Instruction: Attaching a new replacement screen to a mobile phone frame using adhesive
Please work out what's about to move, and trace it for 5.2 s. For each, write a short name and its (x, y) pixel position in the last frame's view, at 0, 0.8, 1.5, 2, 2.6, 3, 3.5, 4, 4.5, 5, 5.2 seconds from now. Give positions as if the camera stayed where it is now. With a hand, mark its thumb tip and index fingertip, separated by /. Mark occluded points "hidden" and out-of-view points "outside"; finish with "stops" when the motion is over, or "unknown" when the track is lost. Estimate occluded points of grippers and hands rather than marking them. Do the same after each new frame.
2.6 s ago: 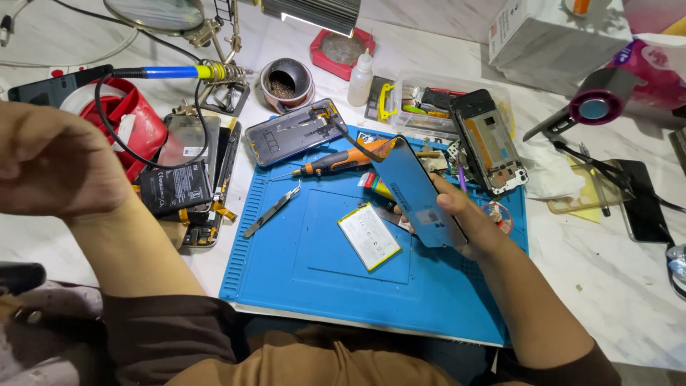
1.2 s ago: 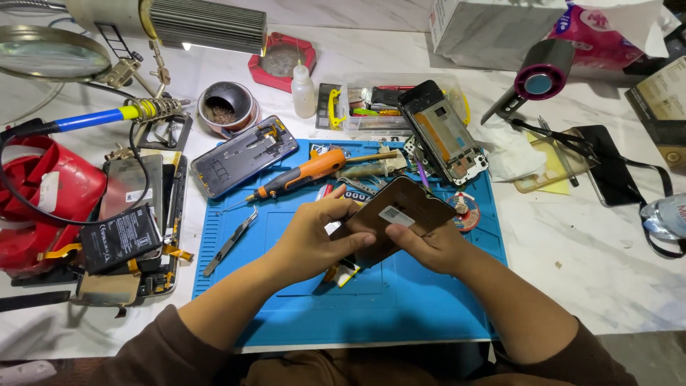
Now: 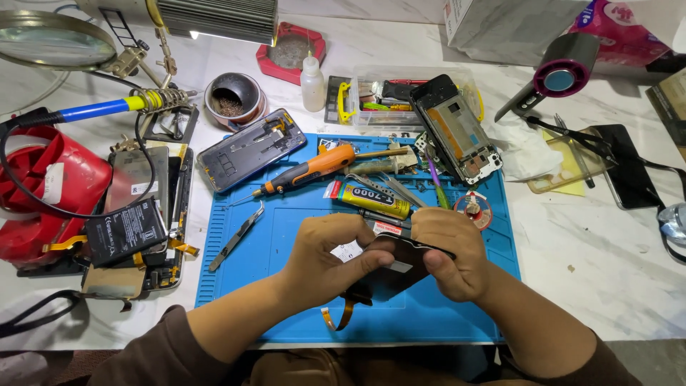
black phone screen with orange flex cable: (392, 268) (389, 275) (390, 271) (400, 208) (380, 193) (382, 193) (405, 185) (396, 214) (396, 217) (387, 222) (387, 219)
left hand: (392, 254)/(370, 256) (373, 237)/(360, 253) (376, 234)/(365, 248) (388, 256)/(366, 275) (377, 247)/(382, 257) (379, 246)/(376, 261) (368, 227)/(362, 220) (373, 224)/(366, 222) (374, 226)/(362, 224) (356, 206)/(351, 204) (358, 204)/(353, 201)
right hand: (422, 252)/(411, 254) (399, 252)/(380, 271) (398, 247)/(370, 259) (406, 232)/(407, 246) (392, 249)/(405, 283) (389, 248)/(399, 283) (392, 233)/(376, 229) (391, 225)/(385, 222) (390, 228)/(383, 230) stops

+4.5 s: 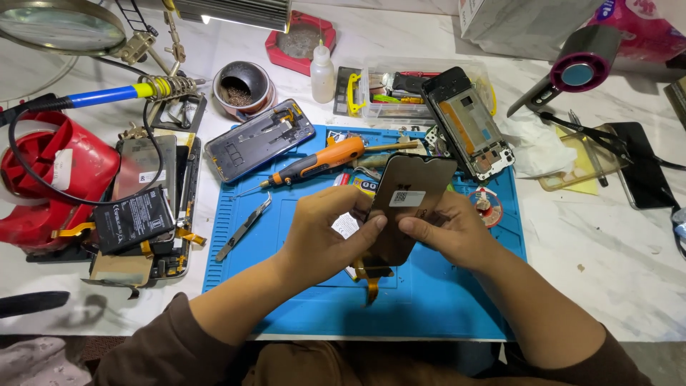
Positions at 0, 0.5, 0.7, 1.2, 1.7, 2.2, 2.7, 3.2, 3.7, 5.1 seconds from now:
black phone screen with orange flex cable: (406, 209) (396, 214) (397, 211) (384, 243) (384, 251) (391, 198) (391, 198) (391, 238) (389, 234) (382, 236)
left hand: (384, 217)/(372, 216) (366, 197)/(361, 195) (368, 195)/(363, 192) (369, 194)/(366, 202) (370, 201)/(365, 215) (384, 220)/(378, 217) (386, 221)/(385, 221) (386, 220)/(375, 227) (383, 217)/(370, 229) (388, 210)/(376, 203)
right hand: (400, 220)/(392, 222) (396, 220)/(394, 225) (397, 218)/(394, 225) (398, 231)/(388, 233) (410, 210)/(390, 217) (399, 220)/(393, 223) (397, 218)/(397, 225) (406, 219)/(397, 216) (401, 213)/(399, 205) (396, 209)/(394, 212)

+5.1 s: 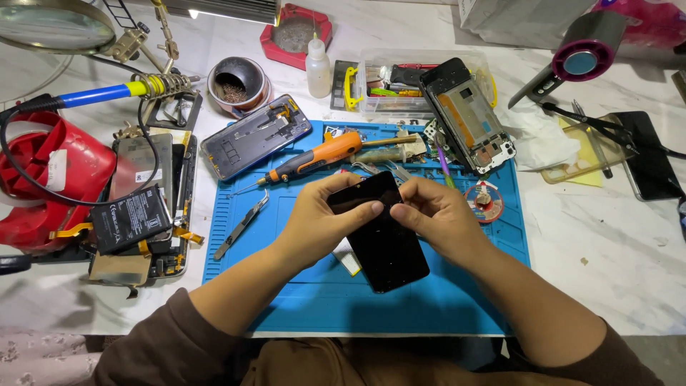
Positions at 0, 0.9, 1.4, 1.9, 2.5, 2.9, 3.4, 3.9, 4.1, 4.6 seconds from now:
black phone screen with orange flex cable: (379, 232) (373, 231) (391, 206) (395, 207) (396, 209) (393, 210) (391, 214) (389, 209) stops
left hand: (385, 205)/(374, 198) (381, 197)/(372, 195) (332, 178)/(311, 127) outside outside outside outside outside outside outside
right hand: (394, 204)/(392, 207) (402, 196)/(392, 218) (408, 198)/(414, 210) (410, 198)/(425, 206) (411, 202)/(427, 212) (408, 204)/(421, 213) (405, 206)/(421, 218) (403, 202)/(418, 213) (402, 200)/(418, 211) (402, 195)/(407, 208)

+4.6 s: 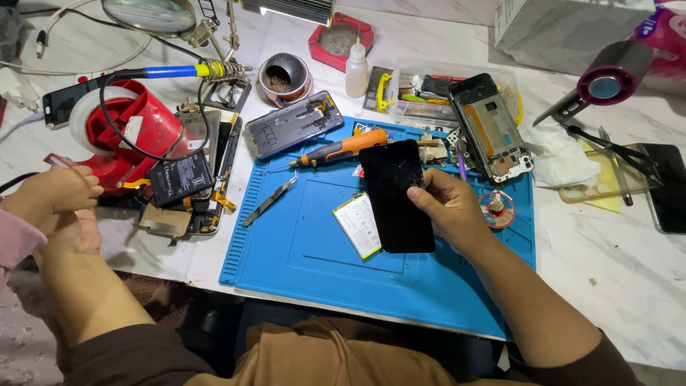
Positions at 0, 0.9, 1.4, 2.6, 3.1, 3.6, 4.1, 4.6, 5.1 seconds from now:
black phone screen with orange flex cable: (398, 197) (399, 203) (400, 201) (400, 172) (395, 198) (396, 201) (383, 190) (378, 187) (383, 189)
left hand: (23, 182)/(60, 179) (60, 214)/(35, 217) (346, 212)/(339, 207) (403, 181)/(397, 128) (401, 190)/(410, 146) (405, 182)/(420, 144) (390, 160)/(383, 157) (385, 155)/(379, 152) (391, 165)/(385, 153)
right hand: (412, 189)/(414, 201) (411, 198)/(423, 209) (414, 191)/(417, 203) (408, 191)/(440, 144) (413, 185)/(416, 182) (459, 155)/(460, 159) (451, 161)/(448, 164) (422, 190)/(423, 193) (417, 193)/(418, 193)

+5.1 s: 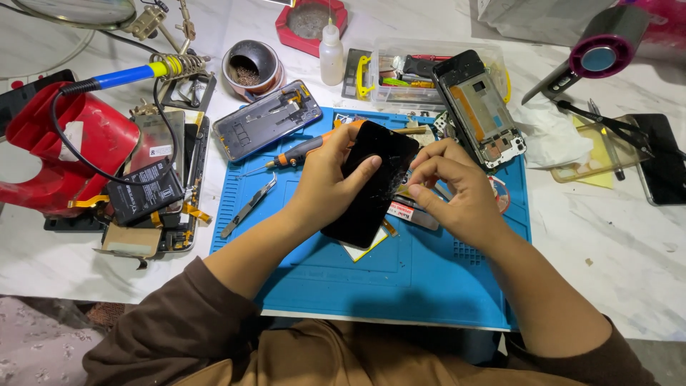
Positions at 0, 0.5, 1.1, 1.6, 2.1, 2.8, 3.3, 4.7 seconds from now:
black phone screen with orange flex cable: (371, 184) (372, 191) (373, 196) (377, 197) (378, 202) (375, 201) (371, 190) (373, 182)
left hand: (377, 157)/(370, 144) (380, 166)/(370, 152) (392, 184)/(374, 155) (392, 195)/(373, 153) (396, 202)/(385, 158) (370, 157)/(383, 153) (362, 143)/(378, 140) (360, 137)/(375, 127)
right hand: (408, 186)/(409, 186) (402, 186)/(404, 189) (401, 178)/(405, 178) (402, 181)/(443, 130) (402, 176)/(409, 185) (404, 179)/(407, 188) (387, 206)/(401, 203) (394, 198)/(401, 223)

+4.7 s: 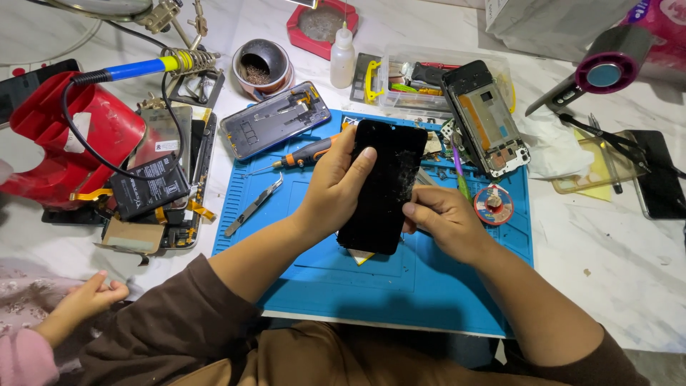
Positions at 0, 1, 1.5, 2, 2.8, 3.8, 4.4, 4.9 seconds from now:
black phone screen with orange flex cable: (382, 187) (395, 189) (404, 183) (415, 180) (410, 183) (457, 173) (415, 124) (376, 133)
left hand: (373, 142)/(387, 132) (354, 145)/(378, 148) (336, 131)/(388, 141) (367, 145)/(384, 142) (366, 144)/(368, 132) (423, 225)/(427, 147) (381, 175)/(395, 114) (342, 174)/(375, 106)
right hand: (402, 203)/(407, 228) (419, 181)/(419, 189) (431, 168)/(428, 181) (446, 163)/(437, 175) (440, 211)/(400, 163) (414, 218)/(435, 160) (443, 190)/(425, 159) (401, 200)/(401, 185)

